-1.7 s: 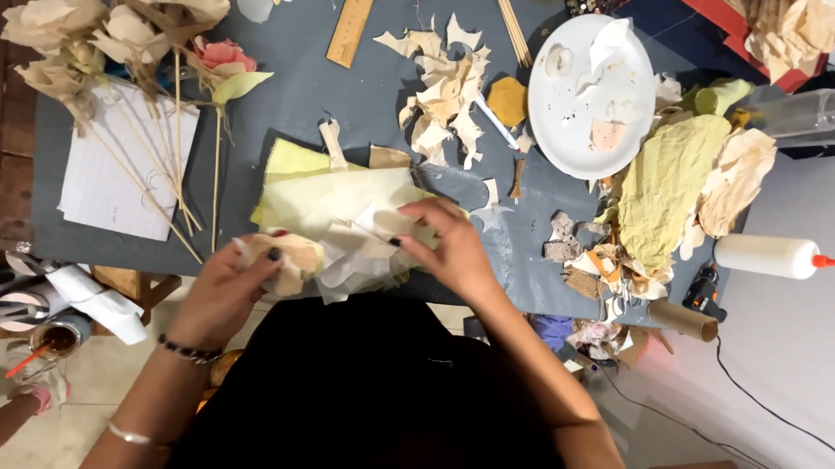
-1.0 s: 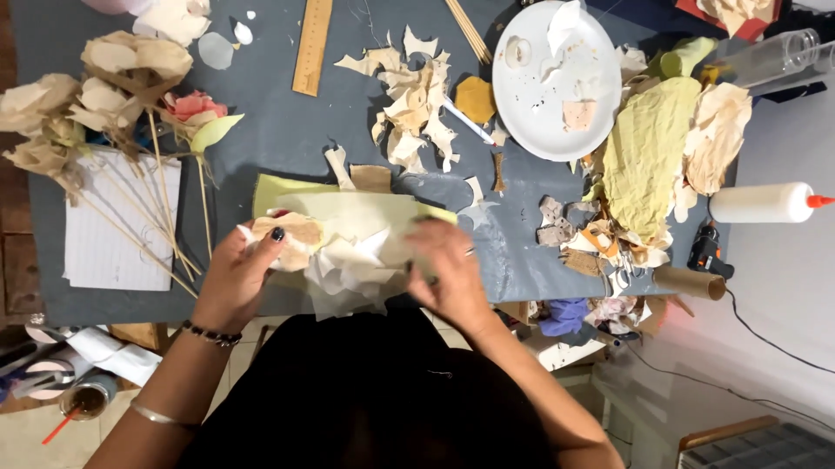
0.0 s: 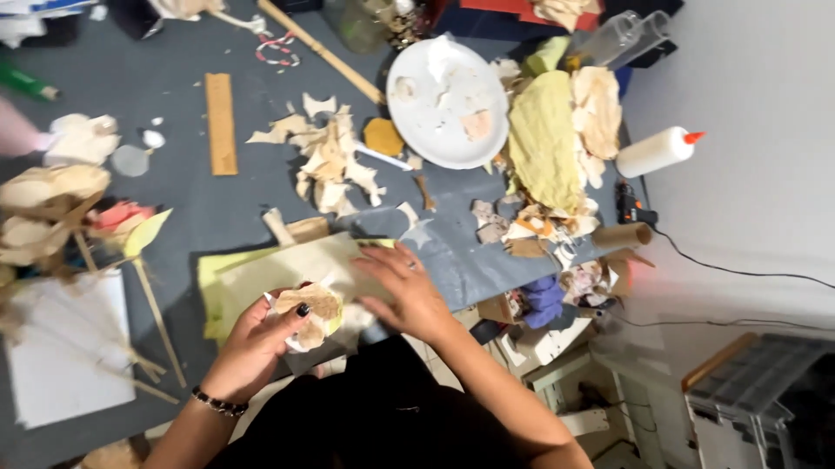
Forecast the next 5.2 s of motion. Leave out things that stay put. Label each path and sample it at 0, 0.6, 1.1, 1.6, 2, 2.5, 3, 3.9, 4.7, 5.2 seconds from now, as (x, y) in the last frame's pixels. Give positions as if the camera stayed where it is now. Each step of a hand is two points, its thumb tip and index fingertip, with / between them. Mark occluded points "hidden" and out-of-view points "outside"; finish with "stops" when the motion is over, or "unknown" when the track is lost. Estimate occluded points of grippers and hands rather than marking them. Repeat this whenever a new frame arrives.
stack of beige paper petals: (308, 315) (292, 310) (326, 291) (424, 204) (420, 208) (401, 222) (424, 213) (420, 226) (410, 211) (377, 238)
white paper petal: (441, 55) (441, 55) (441, 55) (441, 55) (441, 55) (438, 43) (434, 54) (450, 62) (405, 213) (368, 241)
pink speckled paper piece: (476, 125) (476, 125) (476, 125) (476, 125) (476, 125) (476, 125) (476, 125) (476, 125) (476, 125) (482, 93)
left hand: (302, 315)/(303, 294) (287, 308)/(286, 296) (332, 291)/(313, 273) (414, 202)/(401, 190) (418, 207)/(403, 193) (394, 219)/(379, 204) (414, 213)/(404, 196) (409, 228)/(398, 210) (410, 212)/(393, 199) (375, 236)/(355, 222)
right hand: (356, 300)/(353, 263) (499, 121)/(497, 102) (441, 93)/(444, 89) (490, 128)/(492, 128) (455, 176)/(456, 169) (433, 74)/(436, 39) (430, 78)/(436, 57) (451, 52)/(456, 60) (476, 131)/(472, 130) (498, 83)/(493, 79)

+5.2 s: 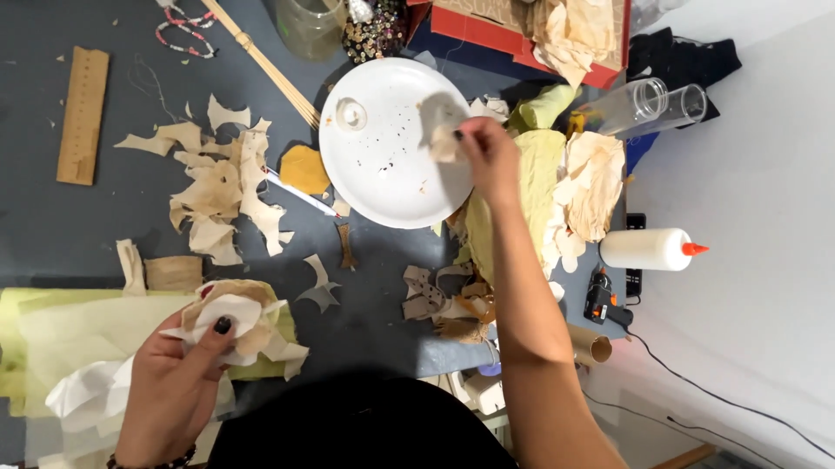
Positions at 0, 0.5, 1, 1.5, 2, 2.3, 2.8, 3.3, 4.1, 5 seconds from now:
stack of beige paper petals: (232, 320) (252, 313) (300, 290) (248, 322) (200, 377) (148, 419) (70, 400) (132, 368) (121, 372) (147, 366)
white paper petal: (228, 317) (252, 310) (295, 296) (237, 327) (169, 394) (113, 405) (25, 421) (108, 376) hidden (130, 362)
pink speckled paper piece: (446, 143) (465, 165) (338, 297) (299, 350) (329, 402) (58, 449) outside hidden hidden hidden
cream paper strip: (287, 354) (287, 354) (287, 354) (287, 354) (287, 354) (287, 354) (287, 354) (287, 354) (279, 348) (134, 439)
left hand: (221, 323)/(215, 290) (250, 320)/(247, 283) (278, 279)/(296, 260) (236, 333)/(235, 311) (170, 397)/(178, 357) (137, 439)/(140, 398) (35, 419)/(37, 384) (106, 377)/(107, 352) (182, 385)/(173, 340) (114, 455)/(112, 430)
right hand: (466, 138)/(459, 132) (492, 155)/(493, 154) (355, 258)/(349, 253) (294, 365)/(319, 300) (332, 376)/(312, 368) (115, 414)/(113, 403) outside (155, 381)/(147, 361) (302, 340)/(304, 332) (152, 445)/(140, 434)

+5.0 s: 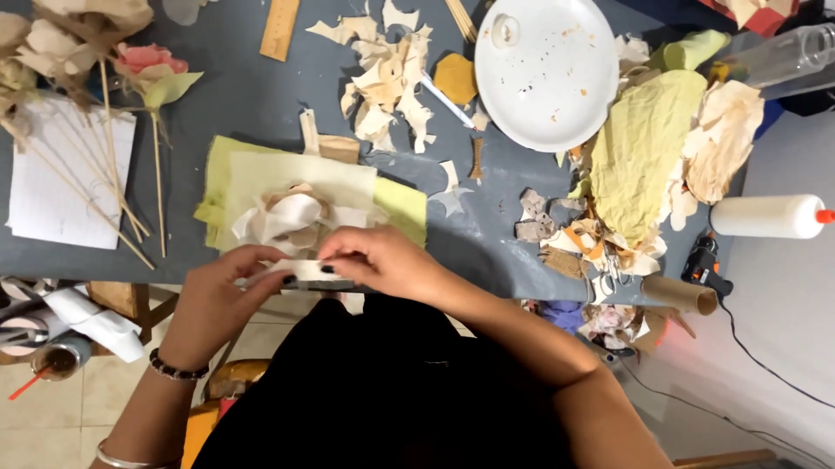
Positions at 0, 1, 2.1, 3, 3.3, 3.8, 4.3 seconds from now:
cream paper strip: (300, 270) (252, 242) hidden hidden hidden hidden hidden
translucent star-shaped scrap: (450, 190) (451, 182) (396, 118) hidden hidden hidden hidden
bunch of beige paper offcuts: (386, 81) (386, 81) (411, 61) (361, 74) (391, 65) (465, 107) (505, 175)
white and red pen: (447, 102) (447, 102) hidden (417, 81) (421, 94) stops
left hand: (285, 278)/(286, 257) (271, 229)/(258, 222) (387, 132)/(402, 76) (364, 64)/(376, 64) (393, 15)/(397, 1) (473, 129)/(489, 93) (529, 171)/(534, 149)
right hand: (329, 266)/(321, 255) (445, 200)/(460, 159) (416, 109)/(407, 87) (425, 90)/(408, 76) (445, 112)/(438, 88) (512, 115)/(480, 94) (501, 193)/(505, 156)

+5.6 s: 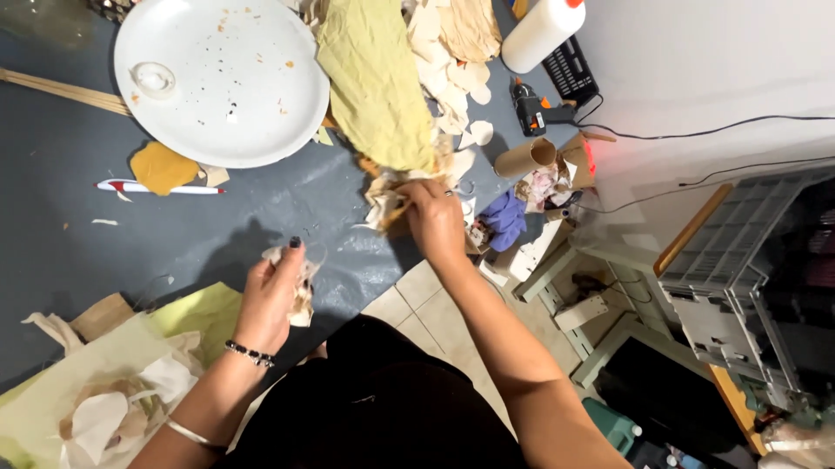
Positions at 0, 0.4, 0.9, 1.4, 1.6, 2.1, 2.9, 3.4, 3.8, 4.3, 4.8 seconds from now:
bunch of beige paper offcuts: (298, 280) (311, 227) (348, 226) (339, 221) (338, 209) (300, 197) stops
pile of orange, grey and cream scraps: (398, 198) (379, 212) (386, 212) (372, 207) stops
metal scissors: hidden hidden (383, 202) (417, 180) (446, 156) (364, 222) (317, 269) (325, 295) (332, 313) (322, 324) (305, 265)
left hand: (297, 244)/(306, 258) (341, 237)/(329, 211) (356, 235)/(355, 235) (351, 231)/(350, 232) (367, 232)/(339, 195) (356, 242)/(355, 251) (313, 281)/(313, 273) (317, 315)/(317, 315) (324, 327)/(314, 340) (315, 336)/(305, 345) (296, 299)/(302, 288)
right hand: (410, 203)/(399, 193) (391, 221)/(387, 218) (422, 221)/(420, 204) (446, 176)/(431, 162) (441, 186)/(436, 170) (341, 252)/(360, 247) (356, 201)/(330, 229) (319, 298)/(317, 257) (335, 299)/(348, 297) (325, 315)/(343, 314) (367, 235)/(334, 220)

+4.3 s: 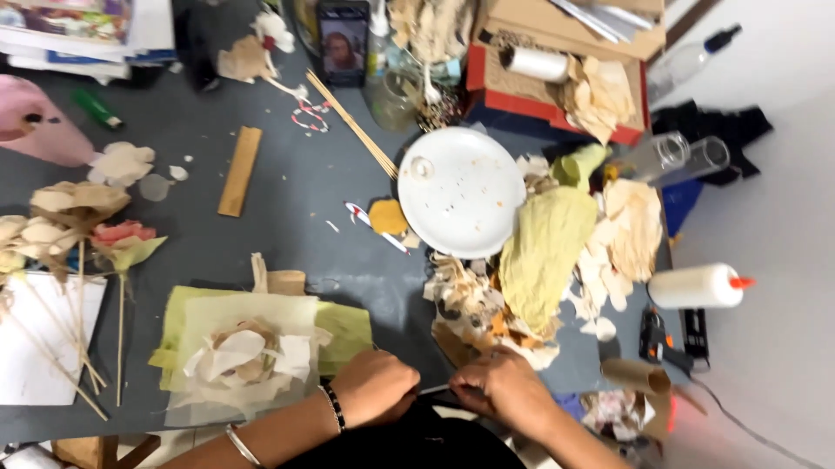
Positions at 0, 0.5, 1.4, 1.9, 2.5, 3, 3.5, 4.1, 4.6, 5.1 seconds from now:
metal scissors: (428, 390) (440, 336) hidden hidden hidden hidden hidden hidden hidden hidden
white round plate: (461, 191) (461, 191) (461, 191) (461, 191) (461, 191) (460, 191) (443, 198) (450, 196) stops
small whitish cup: (420, 168) (420, 168) (420, 168) (420, 168) (420, 168) (416, 168) (451, 159) (451, 196) stops
crumpled yellow-green paper sheet: (544, 254) (544, 254) (544, 254) (544, 254) (544, 254) (544, 254) (544, 254) (636, 220) (688, 245) (624, 287)
left hand: (407, 395)/(394, 396) (420, 356)/(425, 351) outside unknown
right hand: (447, 384)/(458, 393) (513, 348)/(497, 321) (476, 346)/(475, 323) (462, 414)/(462, 397) (486, 363)/(494, 368) (567, 373)/(558, 360) (580, 324)/(585, 305) (669, 246)/(681, 250) (714, 274)/(771, 229) (644, 268)/(652, 263)

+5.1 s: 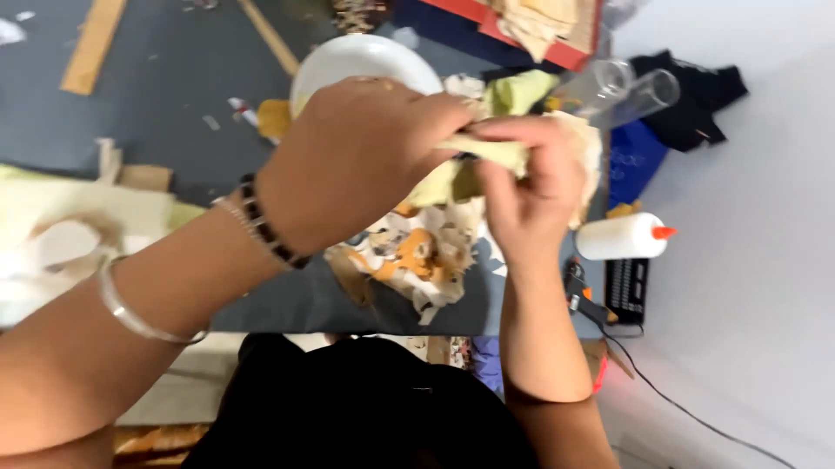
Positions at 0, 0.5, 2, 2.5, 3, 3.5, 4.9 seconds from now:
stack of beige paper petals: (63, 250) (63, 250) (73, 270) outside (50, 238) (71, 239) (138, 234)
white paper petal: (65, 242) hidden (69, 275) outside (47, 231) hidden hidden
bunch of beige paper offcuts: (357, 208) (357, 208) (357, 208) (357, 208) (357, 208) (357, 208) (371, 226)
pile of orange, grey and cream scraps: (411, 258) (411, 258) (411, 258) (411, 258) (411, 258) (411, 258) (426, 241)
crumpled yellow-green paper sheet: (463, 163) outside (246, 229) (123, 236) (107, 226) (118, 251) (118, 251)
left hand: (443, 151)/(433, 132) outside (71, 263)/(85, 260) outside (43, 276)/(77, 221) (86, 254)/(103, 203) (352, 220)/(370, 203)
right hand: (493, 144)/(501, 137) (471, 228)/(456, 236) (260, 250)/(262, 255) (159, 244)/(150, 221) (136, 249)/(127, 210) (302, 279)/(308, 257) (489, 239)/(495, 217)

